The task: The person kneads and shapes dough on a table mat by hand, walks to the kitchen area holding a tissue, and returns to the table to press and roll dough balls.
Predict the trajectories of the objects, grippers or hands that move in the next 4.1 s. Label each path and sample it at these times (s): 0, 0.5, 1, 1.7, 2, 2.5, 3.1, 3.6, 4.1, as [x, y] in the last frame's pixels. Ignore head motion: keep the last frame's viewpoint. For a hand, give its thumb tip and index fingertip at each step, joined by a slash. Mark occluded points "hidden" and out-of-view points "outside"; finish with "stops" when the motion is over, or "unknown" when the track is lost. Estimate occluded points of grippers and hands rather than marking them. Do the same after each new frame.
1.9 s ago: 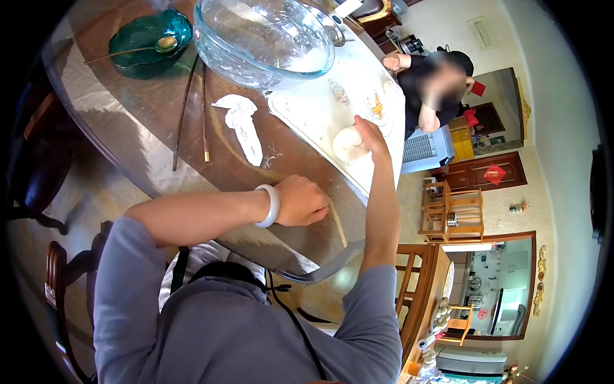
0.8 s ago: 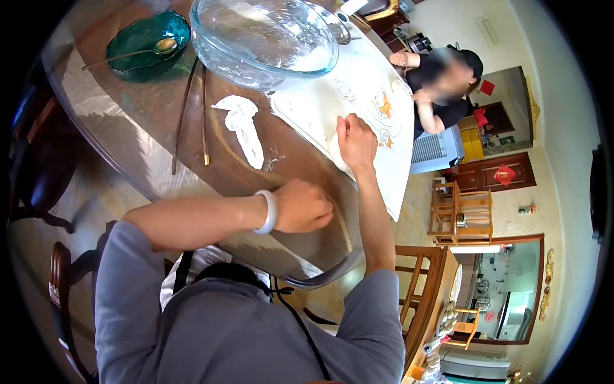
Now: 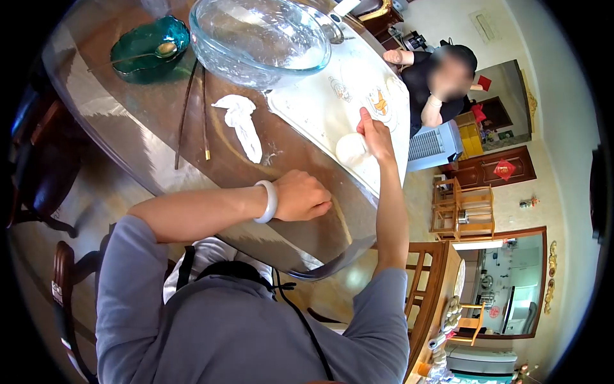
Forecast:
white dough ball: [351, 149] [344, 135] [355, 149] [345, 126] [353, 138] [342, 142] [349, 133] [336, 129] [346, 128]
left hand: [326, 206]/[311, 204] [326, 215]/[313, 213] [326, 207]/[312, 204] [327, 213]/[314, 211] [327, 206]/[313, 204] [329, 217]/[313, 215] [327, 207]/[313, 205] [328, 218]/[314, 216] [328, 210]/[315, 208]
right hand: [363, 109]/[358, 133] [338, 100]/[347, 110] [364, 110]/[356, 132] [337, 98]/[345, 110] [372, 115]/[362, 133] [342, 109]/[348, 124] [364, 102]/[352, 115] [343, 102]/[347, 114] [356, 93]/[344, 110]

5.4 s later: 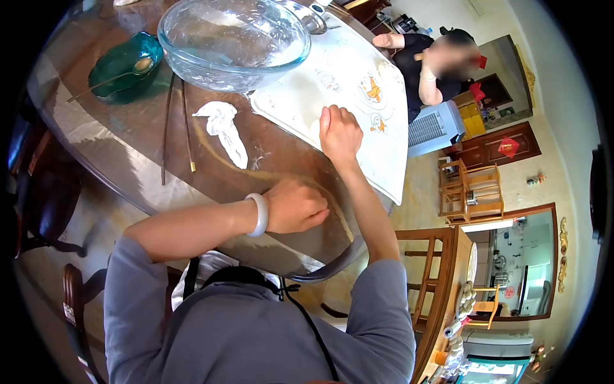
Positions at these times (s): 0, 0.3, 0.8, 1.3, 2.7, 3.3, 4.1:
white dough ball: [321, 136] [324, 118] [333, 129] [340, 136] [312, 120] [331, 135] [316, 109]
right hand: [325, 109]/[331, 117] [329, 85]/[332, 98] [319, 127]/[334, 111] [359, 109]/[357, 117] [308, 90]/[318, 103] [344, 94]/[342, 112] [320, 81]/[321, 94]

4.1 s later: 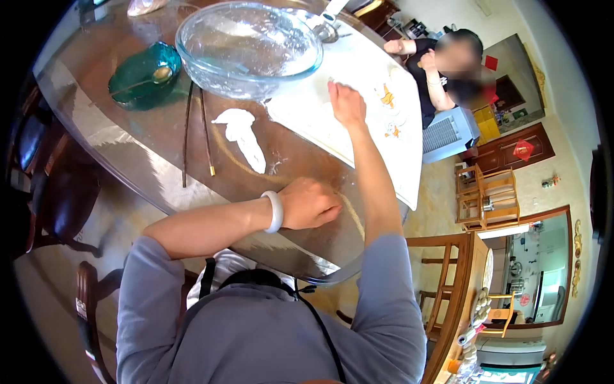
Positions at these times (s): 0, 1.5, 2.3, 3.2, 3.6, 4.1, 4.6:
white dough ball: [331, 116] [333, 138] [341, 139] [339, 118] [327, 131] [333, 113] [359, 133]
right hand: [334, 88]/[336, 101] [329, 103]/[336, 113] [346, 106]/[345, 117] [352, 81]/[341, 98] [327, 99]/[334, 107] [331, 76]/[327, 89] [376, 112]/[371, 125]

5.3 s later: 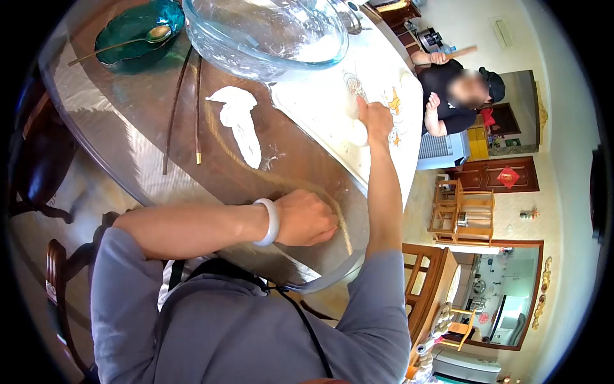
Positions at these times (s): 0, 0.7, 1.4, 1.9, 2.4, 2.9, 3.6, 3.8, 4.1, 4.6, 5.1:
white dough ball: [357, 131] [345, 143] [360, 125] [333, 133] [340, 116] [333, 134] [345, 135] [335, 137] [340, 118] [343, 139] [339, 115]
right hand: [358, 100]/[367, 111] [356, 101]/[358, 119] [366, 87]/[362, 107] [340, 96]/[347, 111] [350, 84]/[347, 100] [335, 93]/[344, 107] [356, 100]/[348, 120] [342, 107]/[346, 117] [349, 83]/[351, 96] [353, 114]/[346, 123] [350, 89]/[357, 100]

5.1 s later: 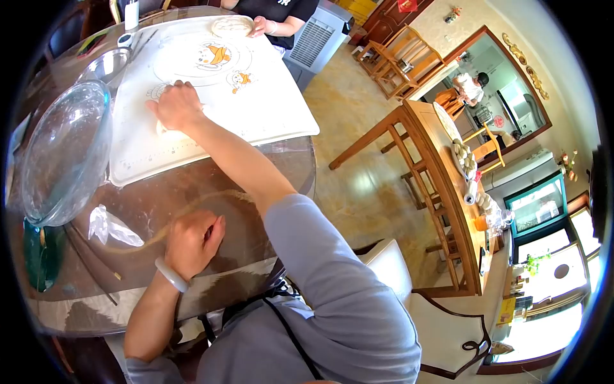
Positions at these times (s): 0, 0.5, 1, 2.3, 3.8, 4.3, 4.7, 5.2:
white dough ball: [168, 128] [184, 140] [181, 119] [217, 124] [236, 131] [237, 118] [235, 140] [235, 115]
left hand: [221, 220]/[210, 231] [216, 219]/[206, 230] [218, 217]/[209, 229] [215, 93]/[198, 92] [239, 121]/[236, 111] [250, 95]/[233, 103] [243, 114]/[230, 121] [247, 91]/[231, 95]
right hand: [149, 107]/[169, 101] [167, 128]/[191, 125] [169, 95]/[178, 87] [253, 124]/[256, 115] [266, 123]/[272, 107] [260, 115]/[260, 103] [262, 118]/[263, 104] [253, 118]/[252, 104]

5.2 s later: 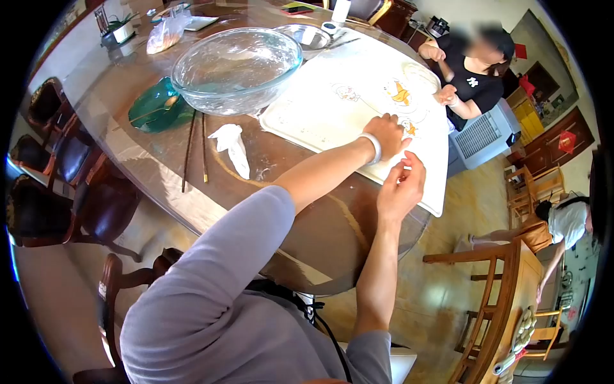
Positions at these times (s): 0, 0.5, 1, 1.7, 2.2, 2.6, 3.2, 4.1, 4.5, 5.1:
white dough ball: [388, 154] [374, 169] [382, 160] [373, 152] [373, 152] [373, 152] [373, 152] [373, 152] [373, 152] hidden
crumpled white tissue: [231, 148] [231, 148] [231, 148] [231, 148] [239, 145] [248, 147] [283, 97] [536, 241] [519, 188] [539, 178]
left hand: [408, 141]/[394, 135] [403, 148]/[387, 144] [407, 150]/[383, 150] [285, 183]/[283, 177] [239, 161]/[229, 143] [237, 154]/[242, 144] [261, 108]/[277, 99] [532, 246]/[533, 232] [516, 190]/[516, 182] [538, 176]/[538, 175]
right hand: [402, 164]/[407, 152] [411, 171]/[418, 160] [412, 169]/[421, 158] [405, 171]/[413, 162] [406, 170]/[413, 160] [430, 175]/[433, 166] [462, 296]/[460, 295] [450, 353]/[445, 353] [504, 275]/[502, 273] [537, 241]/[535, 240]

